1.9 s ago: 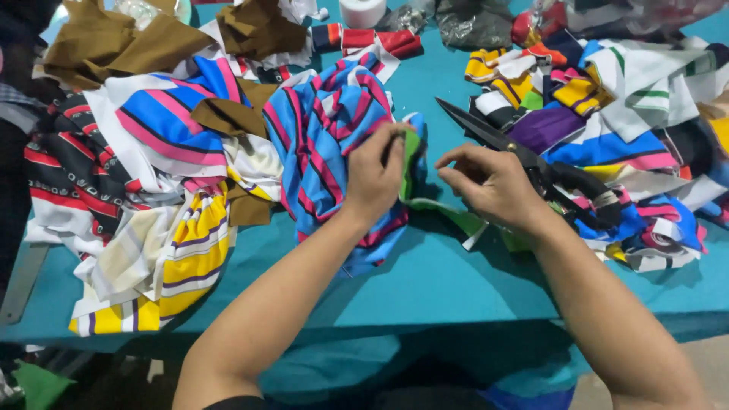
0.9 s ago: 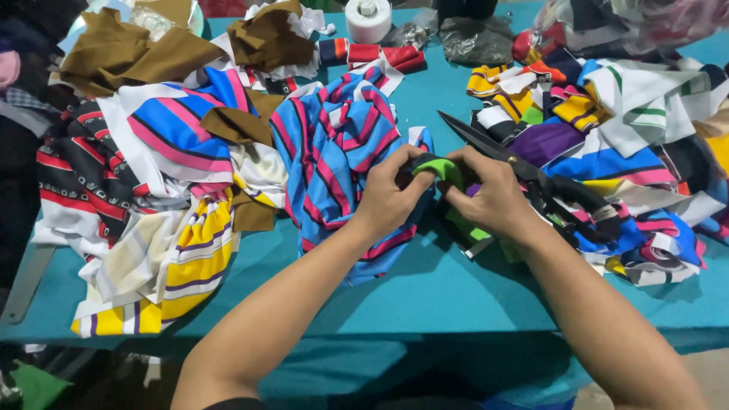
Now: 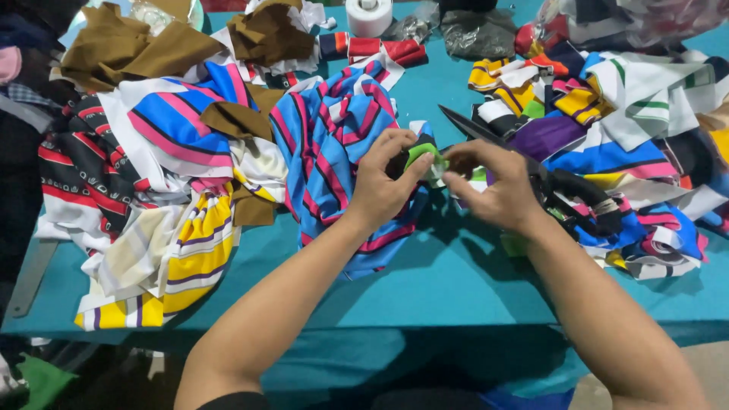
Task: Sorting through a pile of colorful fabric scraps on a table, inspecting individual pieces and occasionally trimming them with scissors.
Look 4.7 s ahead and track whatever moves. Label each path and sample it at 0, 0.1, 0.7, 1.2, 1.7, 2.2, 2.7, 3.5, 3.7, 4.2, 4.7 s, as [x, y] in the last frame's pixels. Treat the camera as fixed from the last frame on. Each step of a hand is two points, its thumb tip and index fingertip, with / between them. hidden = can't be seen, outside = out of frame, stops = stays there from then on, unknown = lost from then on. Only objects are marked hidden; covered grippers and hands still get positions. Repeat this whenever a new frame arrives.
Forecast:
green and black fabric strip with white back: [426, 159] [416, 163] [445, 152] [435, 153] [440, 172] [443, 175] [445, 170] [437, 179] [438, 169] stops
left hand: [434, 156]/[423, 149] [440, 162]/[428, 161] [453, 187]/[448, 186] [436, 167]/[423, 128] [436, 163]/[440, 154] [443, 174]/[445, 160] [433, 157]/[420, 143] [423, 149]/[425, 149] [438, 162]/[431, 147] [425, 150]/[428, 150] [433, 161]/[436, 167]
right hand: [442, 175]/[442, 152] [432, 187]/[423, 149] [451, 155]/[452, 126] [429, 173]/[429, 166] [435, 169]/[430, 161] [444, 164]/[434, 164] [442, 164]/[433, 167] [434, 188]/[419, 163] [437, 180]/[420, 168] [435, 184]/[420, 165] [440, 176]/[437, 137]

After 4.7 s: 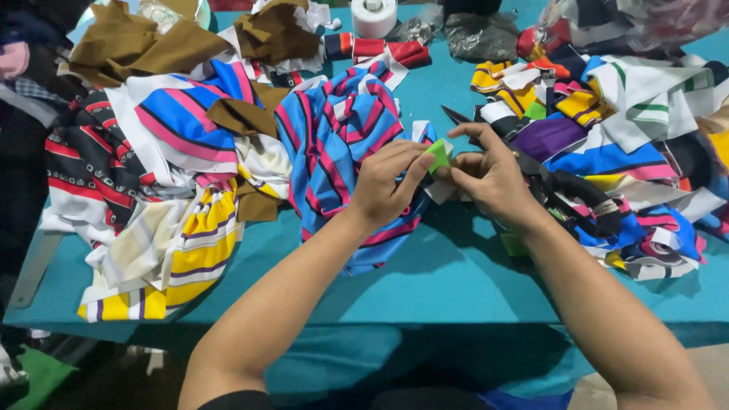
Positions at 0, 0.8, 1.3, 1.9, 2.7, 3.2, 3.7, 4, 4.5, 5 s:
green and black fabric strip with white back: [439, 163] [414, 147] [446, 172] [435, 136] [461, 183] [428, 168] [440, 163] [432, 158] [425, 131] [431, 132]
left hand: [437, 155]/[440, 161] [383, 120]/[391, 123] [421, 172]/[418, 173] [359, 105]/[360, 116] [453, 185]/[441, 181] [407, 146]/[400, 154] [412, 148]/[403, 156] [369, 121]/[365, 135] [345, 116]/[338, 132] [353, 113]/[348, 122]
right hand: [443, 171]/[441, 131] [433, 169]/[432, 177] [441, 170]/[436, 156] [472, 163]/[472, 161] [458, 176]/[449, 181] [456, 180]/[449, 148] [454, 187]/[451, 187] [465, 185]/[460, 185] [483, 143]/[486, 144] [480, 140]/[483, 141]

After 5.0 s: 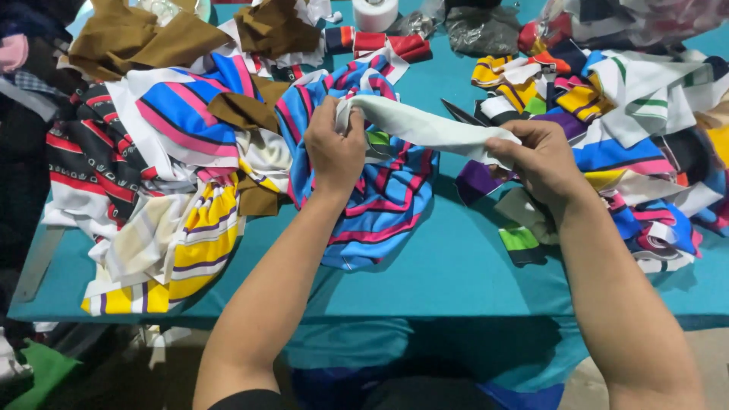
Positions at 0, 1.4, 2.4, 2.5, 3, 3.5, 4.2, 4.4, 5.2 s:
green and black fabric strip with white back: [431, 129] [425, 145] [462, 163] [464, 155] [458, 214] [436, 171] [439, 171] [436, 161] [434, 165]
left hand: [353, 110]/[349, 119] [428, 158]/[426, 149] [429, 164]/[431, 160] [424, 155]/[432, 146] [386, 221]/[369, 227] [357, 146]/[343, 145] [420, 143]/[413, 134] [429, 150]/[429, 141] [428, 151]/[427, 140]
right hand: [480, 137]/[483, 138] [436, 156]/[436, 161] [504, 159]/[489, 160] [510, 155]/[496, 155] [568, 212]/[557, 208] [528, 173]/[523, 176] [463, 150]/[464, 149] [439, 159]/[440, 154] [441, 159]/[429, 159]

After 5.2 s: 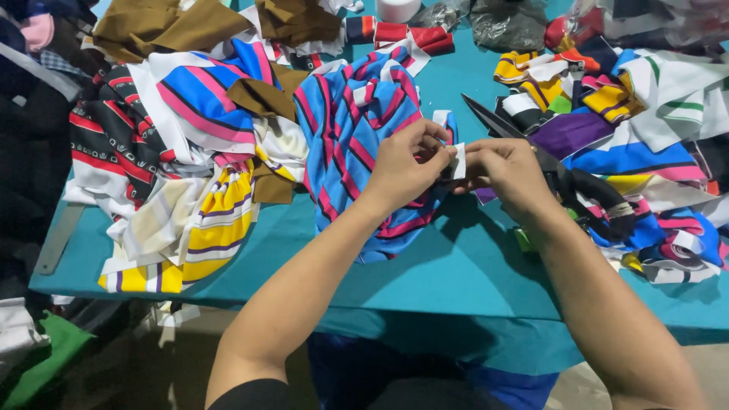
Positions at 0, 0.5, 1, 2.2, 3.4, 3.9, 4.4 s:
green and black fabric strip with white back: [453, 162] [456, 165] [456, 159] [434, 147] [455, 181] [454, 159] [458, 151]
left hand: [449, 147]/[448, 135] [457, 153]/[459, 145] [429, 127]/[436, 122] [524, 220]/[534, 172] [422, 170]/[423, 156] [421, 145]/[423, 128] [425, 146]/[425, 137]
right hand: [461, 156]/[448, 155] [460, 163]/[456, 143] [462, 166]/[459, 164] [454, 174]/[452, 165] [488, 194]/[487, 191] [481, 169]/[483, 157] [491, 141]/[495, 136]

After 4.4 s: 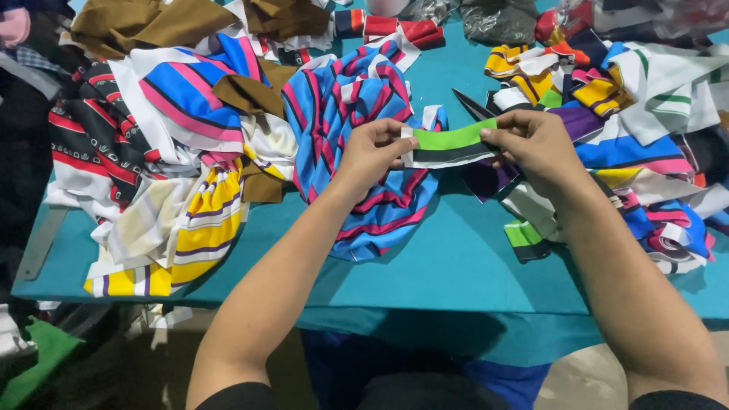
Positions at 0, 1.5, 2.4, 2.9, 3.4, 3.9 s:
green and black fabric strip with white back: [450, 146] [432, 152] [436, 144] [434, 150] stops
left hand: [417, 140]/[416, 131] [426, 159]/[437, 128] [433, 147]/[433, 146] [427, 142]/[437, 126] [421, 138]/[431, 129] [423, 147]/[426, 129]
right hand: [482, 135]/[486, 130] [441, 159]/[434, 149] [434, 144]/[430, 144] [441, 146]/[433, 144] [439, 146]/[429, 138] [443, 146]/[437, 129]

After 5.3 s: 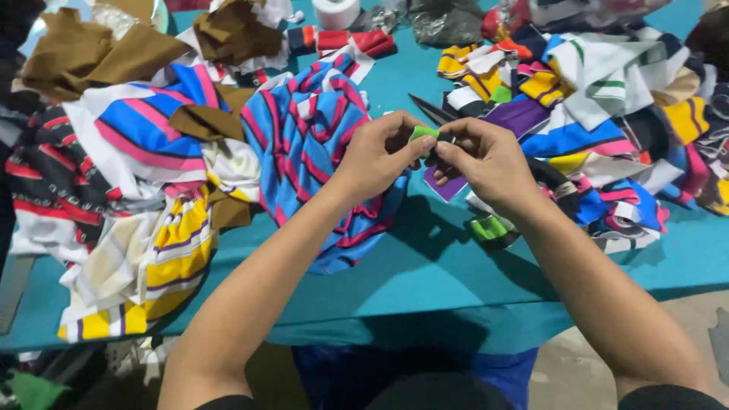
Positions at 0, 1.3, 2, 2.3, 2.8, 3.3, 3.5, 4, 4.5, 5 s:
yellow strip with purple stripes: [468, 61] [468, 61] [468, 61] [468, 61] [489, 70] [432, 149] [386, 180] [370, 194] [400, 167] [443, 160]
yellow strip with purple stripes: hidden hidden hidden hidden hidden [426, 74] [392, 95] [397, 110] stops
left hand: [431, 139]/[431, 136] [485, 116]/[486, 115] [485, 126]/[483, 119] [469, 94]/[475, 87] [480, 80]/[473, 80] [416, 185]/[413, 179] [346, 147]/[354, 136] [348, 136]/[345, 116] [375, 154]/[372, 157] [415, 194]/[418, 209]
right hand: [438, 149]/[433, 135] [536, 110]/[549, 80] [566, 79]/[545, 66] [540, 106]/[548, 67] [509, 91]/[498, 116] [426, 199]/[409, 137] [392, 218]/[377, 165] [402, 180]/[381, 171] [419, 183]/[398, 161] [457, 127]/[428, 109]

